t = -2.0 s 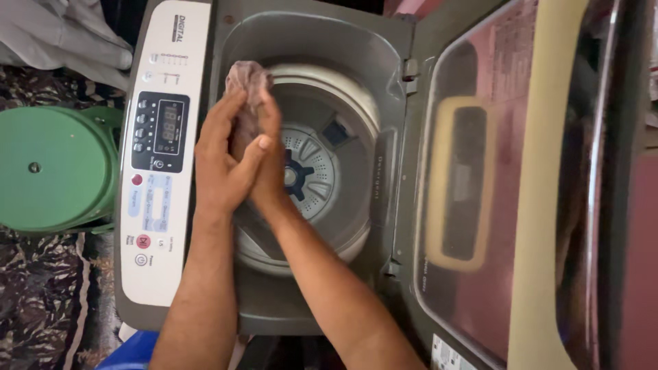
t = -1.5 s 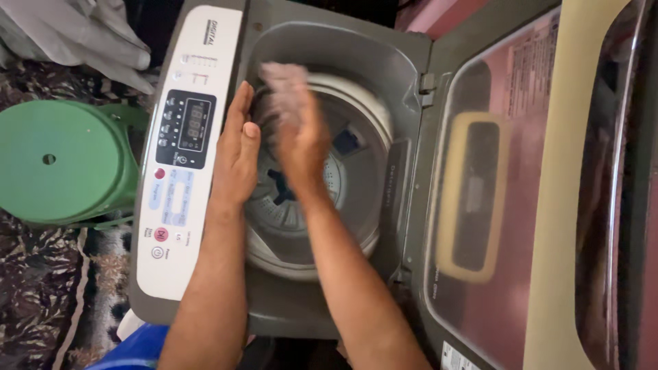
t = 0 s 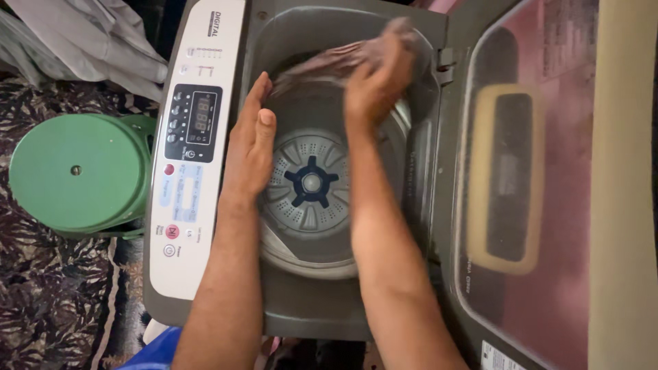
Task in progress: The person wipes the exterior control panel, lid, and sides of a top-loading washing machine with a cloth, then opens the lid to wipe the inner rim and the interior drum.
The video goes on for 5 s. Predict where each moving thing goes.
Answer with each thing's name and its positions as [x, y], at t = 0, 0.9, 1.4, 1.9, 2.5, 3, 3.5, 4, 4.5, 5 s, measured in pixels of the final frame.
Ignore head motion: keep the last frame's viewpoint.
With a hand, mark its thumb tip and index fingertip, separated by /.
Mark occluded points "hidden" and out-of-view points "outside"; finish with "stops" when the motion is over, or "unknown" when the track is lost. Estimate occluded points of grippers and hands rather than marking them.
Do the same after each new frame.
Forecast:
pinkish-brown cleaning cloth: [341, 61] [367, 55] [273, 76] [273, 128] [264, 238] [313, 265] [315, 262] [316, 259] [352, 226] [383, 197]
left hand: [266, 110]/[260, 77] [271, 108]/[264, 77] [266, 114]/[257, 77] [254, 112]/[252, 74] [262, 121]/[270, 87] [296, 132]/[297, 102] [321, 152]/[305, 114] [321, 148]/[306, 111] stops
right hand: [375, 55]/[393, 29] [368, 59]/[406, 28] [277, 82]/[270, 43] [264, 124]/[263, 102] [251, 218]/[237, 203] [303, 256]/[295, 245] [374, 184]/[377, 170] [312, 260]/[306, 251] [327, 245]/[325, 232] [361, 204]/[364, 189]

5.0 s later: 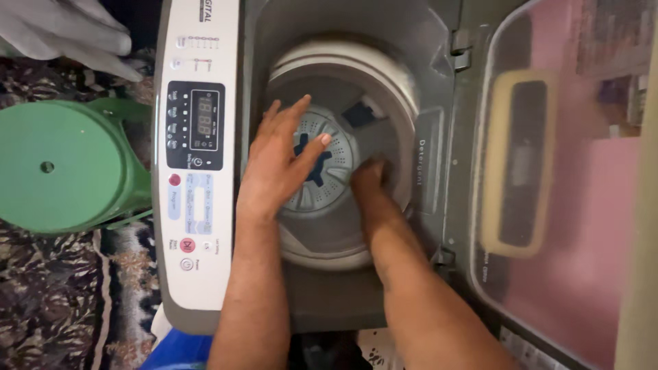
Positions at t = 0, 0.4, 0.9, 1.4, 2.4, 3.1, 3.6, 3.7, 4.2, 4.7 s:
pinkish-brown cleaning cloth: [381, 172] [290, 222] [319, 227] [328, 186] [349, 89] [300, 126] [349, 130] [379, 135] [420, 121] [385, 71]
left hand: [326, 140]/[305, 98] [326, 140]/[306, 100] [328, 143]/[309, 99] [330, 146]/[311, 103] [323, 142]/[306, 99] [293, 115]/[290, 107] [360, 169]/[338, 103] [392, 180]/[383, 117] [422, 164]/[460, 125] [383, 111]/[413, 66]
right hand: [359, 180]/[361, 164] [271, 220]/[264, 208] [277, 224]/[272, 208] [272, 224]/[267, 206] [366, 90]/[366, 79] [295, 180]/[288, 161] [265, 195]/[272, 153] [266, 188]/[268, 182] [257, 207]/[264, 201] [260, 207]/[266, 196]

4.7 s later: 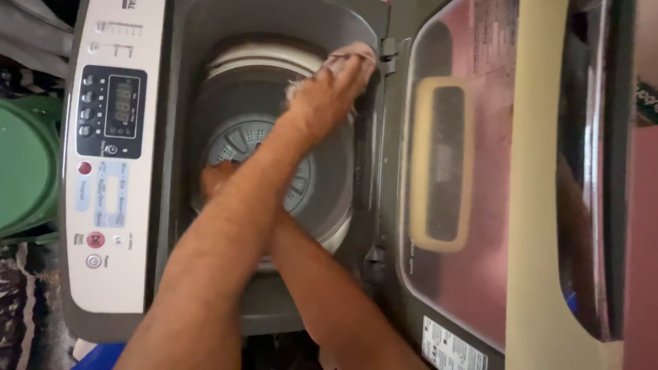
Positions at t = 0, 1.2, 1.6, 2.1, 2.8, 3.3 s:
pinkish-brown cleaning cloth: [339, 68] [236, 86] [229, 154] [222, 222] [298, 195] hidden
left hand: [338, 108]/[366, 64] [237, 103]/[204, 58] [236, 100]/[204, 53] [240, 103]/[212, 60] [246, 110]/[217, 59] [249, 112]/[224, 62]
right hand: [207, 199]/[215, 189] [218, 107]/[249, 61] [199, 131]/[202, 95] [209, 222]/[201, 201] [294, 194]/[298, 186] [338, 124]/[343, 114]

